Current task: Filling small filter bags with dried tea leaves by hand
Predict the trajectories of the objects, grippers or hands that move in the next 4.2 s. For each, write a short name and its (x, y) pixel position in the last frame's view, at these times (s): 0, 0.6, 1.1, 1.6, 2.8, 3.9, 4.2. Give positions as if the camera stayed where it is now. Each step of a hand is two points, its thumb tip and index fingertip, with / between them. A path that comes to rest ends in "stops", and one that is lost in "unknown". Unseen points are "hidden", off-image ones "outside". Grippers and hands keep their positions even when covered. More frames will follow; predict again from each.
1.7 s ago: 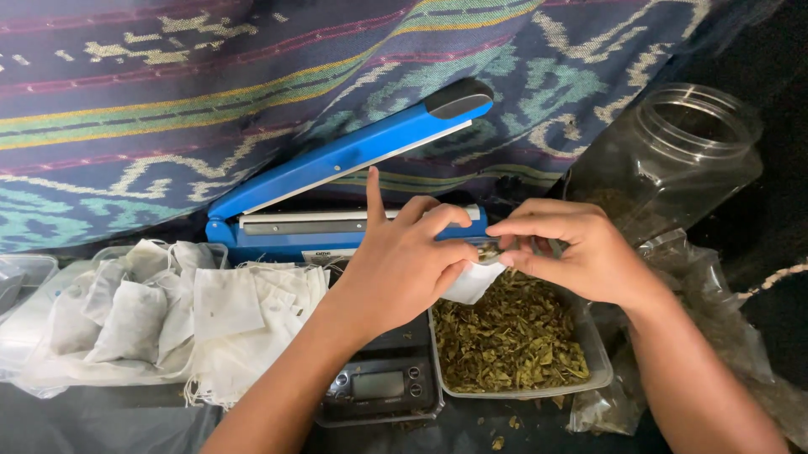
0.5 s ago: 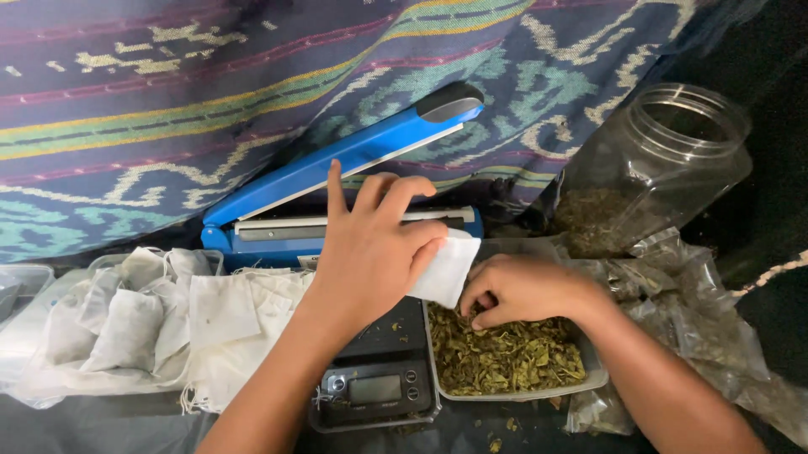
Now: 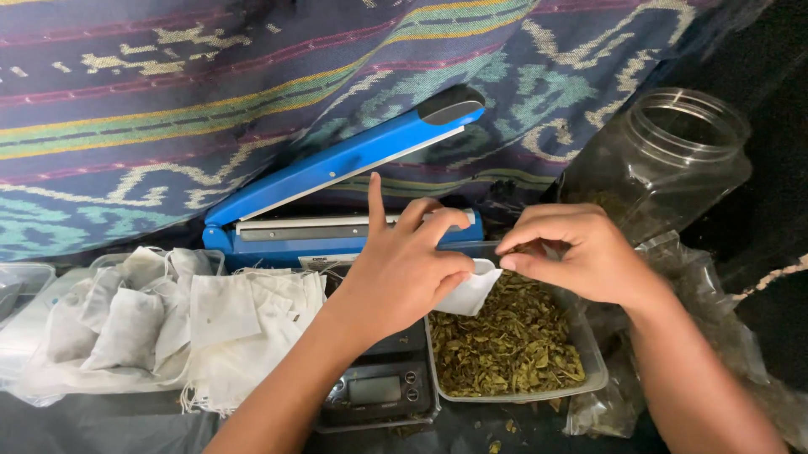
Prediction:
white drawstring filter bag: (470, 289) (472, 290) (480, 293) (475, 282) (435, 266) (479, 293) (487, 288)
left hand: (467, 268)/(455, 284) (468, 266)/(460, 275) (461, 278)/(459, 277) (454, 265)/(454, 268) (422, 252)/(422, 255) (475, 271)/(472, 274) (477, 266)/(475, 273)
right hand: (503, 262)/(497, 255) (490, 283)/(482, 276) (490, 279)/(477, 272) (501, 259)/(500, 267) (474, 301)/(458, 282) (513, 273)/(493, 250) (510, 288)/(500, 270)

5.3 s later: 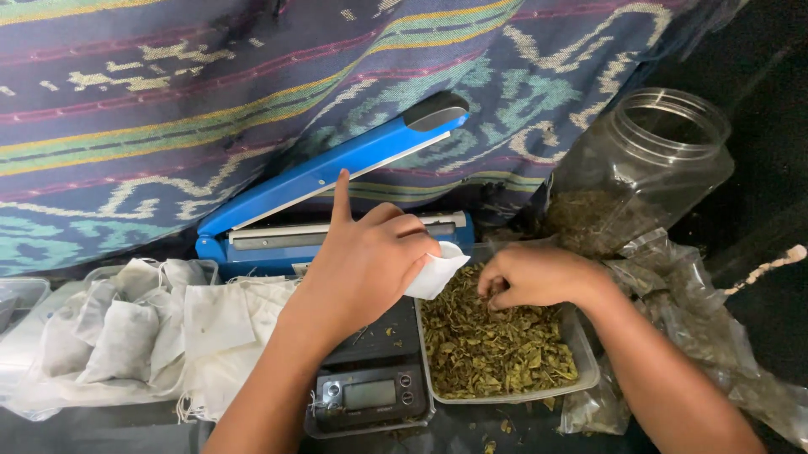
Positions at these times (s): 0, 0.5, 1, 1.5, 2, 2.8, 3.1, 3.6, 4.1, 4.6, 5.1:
white drawstring filter bag: (436, 271) (462, 282) (466, 276) (467, 294) (465, 286) (452, 311) (446, 272) (426, 260) (419, 269) (445, 283) (449, 284)
left hand: (427, 255)/(432, 258) (448, 267)/(451, 273) (452, 261)/(455, 268) (457, 273)/(450, 280) (448, 269)/(450, 273) (457, 271)/(452, 287) (431, 256)/(429, 268) (414, 245)/(413, 260) (414, 250)/(421, 255) (439, 263)/(443, 273) (442, 261)/(447, 270)
right hand: (493, 305)/(482, 299) (495, 263)/(484, 248) (489, 273)/(478, 250) (485, 272)/(475, 264) (491, 261)/(470, 238) (478, 295)/(473, 308) (480, 272)/(458, 254) (458, 299)/(426, 269) (471, 300)/(462, 294) (487, 256)/(478, 250) (478, 291)/(456, 268)

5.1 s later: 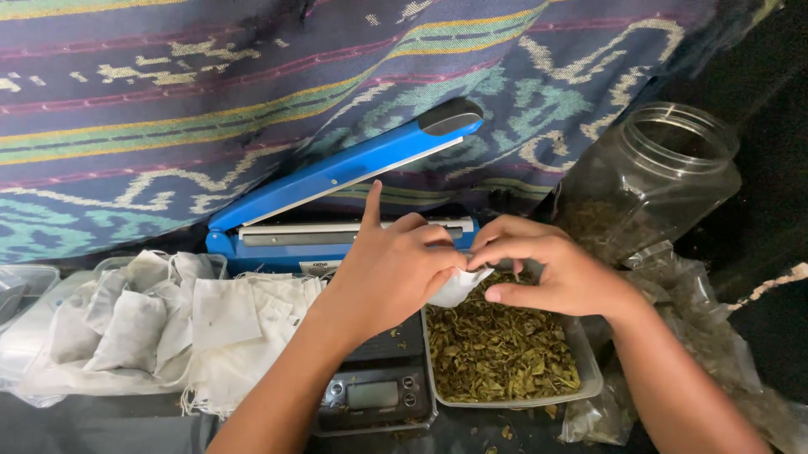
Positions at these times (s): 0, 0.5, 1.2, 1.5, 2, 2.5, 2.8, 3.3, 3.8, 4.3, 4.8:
white drawstring filter bag: (458, 286) (448, 293) (429, 266) (430, 270) (447, 282) (456, 282) (459, 273) (463, 308) (463, 275) (459, 285) (443, 265)
left hand: (452, 263)/(456, 272) (446, 262)/(444, 274) (423, 249)/(421, 258) (424, 249)/(422, 261) (443, 262)/(439, 271) (450, 263)/(452, 271) (447, 261)/(449, 271) (461, 266)/(459, 273) (449, 253)/(452, 262) (451, 260)/(451, 263) (434, 244)/(437, 250)
right hand: (487, 294)/(466, 271) (482, 271)/(478, 271) (463, 297)/(441, 266) (466, 318)/(446, 302) (501, 263)/(492, 255) (487, 266)/(475, 234) (482, 276)/(473, 255) (486, 277)/(468, 282) (490, 264)/(480, 230) (486, 276)/(465, 269) (494, 310)/(484, 299)

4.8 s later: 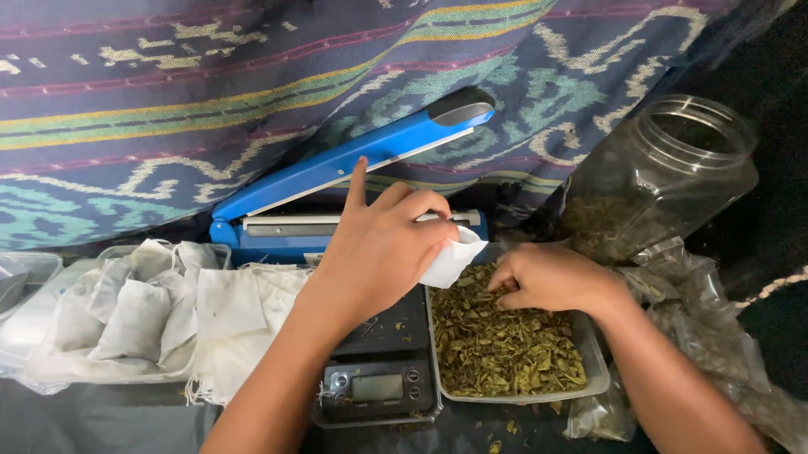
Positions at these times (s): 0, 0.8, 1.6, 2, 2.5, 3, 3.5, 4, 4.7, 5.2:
white drawstring filter bag: (452, 259) (466, 278) (469, 278) (468, 279) (479, 269) (471, 269) (474, 262) (467, 271) (468, 285) (461, 278)
left hand: (444, 237)/(447, 243) (462, 254)/(462, 263) (464, 253)/(466, 258) (461, 256)/(466, 260) (464, 253)/(466, 264) (463, 247)/(465, 252) (459, 241)/(461, 249) (465, 244)/(462, 249) (468, 249)/(467, 257) (466, 243)/(458, 254)
right hand: (501, 304)/(490, 293) (518, 244)/(507, 221) (493, 258)/(487, 257) (494, 259)/(489, 256) (502, 250)/(497, 231) (518, 240)/(515, 210) (490, 256)/(489, 215) (495, 250)/(493, 244) (494, 253)/(485, 257) (481, 270)/(477, 256)

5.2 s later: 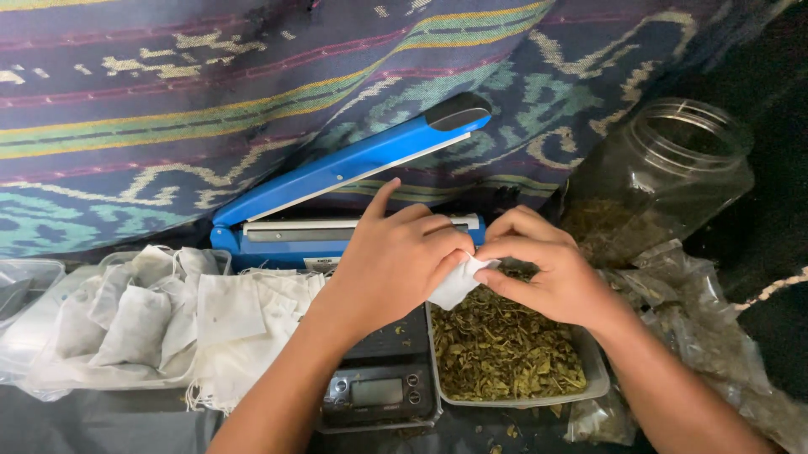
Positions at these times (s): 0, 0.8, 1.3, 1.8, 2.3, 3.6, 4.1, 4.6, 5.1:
white drawstring filter bag: (458, 281) (461, 292) (464, 282) (459, 287) (464, 281) (466, 271) (467, 294) (488, 293) (454, 310)
left hand: (463, 246)/(456, 257) (465, 249)/(462, 255) (467, 249)/(462, 258) (467, 252)/(459, 257) (464, 250)/(463, 254) (452, 250)/(466, 228) (464, 259)/(462, 262) (446, 243)/(445, 251) (458, 264)/(451, 271)
right hand: (478, 273)/(474, 259) (487, 256)/(477, 248) (490, 260)/(477, 259) (482, 275)/(473, 278) (485, 276)/(475, 272) (489, 261)/(490, 256) (477, 274)/(472, 265) (489, 272)/(491, 276) (463, 284)/(458, 265)

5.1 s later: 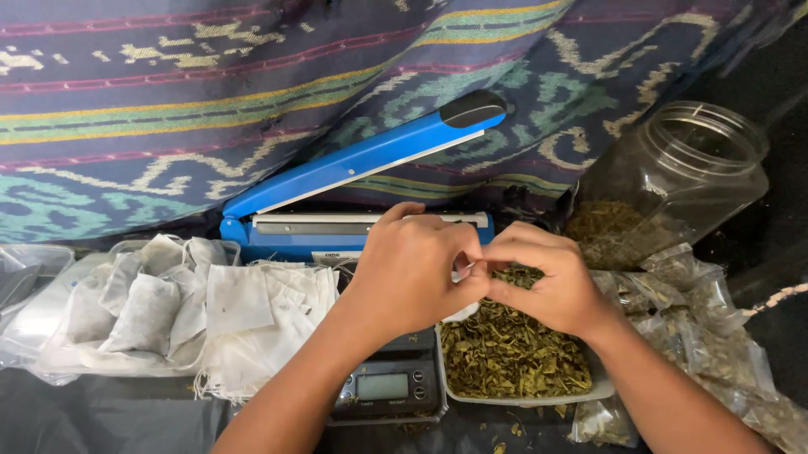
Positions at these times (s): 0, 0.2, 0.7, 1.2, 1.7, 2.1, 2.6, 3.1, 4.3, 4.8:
white drawstring filter bag: (465, 306) (485, 306) (503, 299) (498, 283) (488, 263) (481, 264) (490, 280) (500, 294) (485, 296) (481, 300)
left hand: (471, 261)/(463, 268) (465, 250)/(460, 260) (450, 239)/(451, 248) (435, 232)/(453, 204) (489, 263)/(489, 259) (481, 260)/(479, 263) (494, 265)/(495, 250) (503, 272)/(496, 260) (496, 275)/(486, 281) (493, 284)/(487, 289)
right hand: (474, 281)/(469, 262) (476, 278)/(473, 279) (494, 272)/(484, 277) (516, 253)/(511, 259) (538, 234)/(536, 239) (560, 224)/(562, 203) (512, 261)/(507, 255) (509, 266)/(504, 263) (509, 271)/(510, 276) (511, 272)/(520, 281)

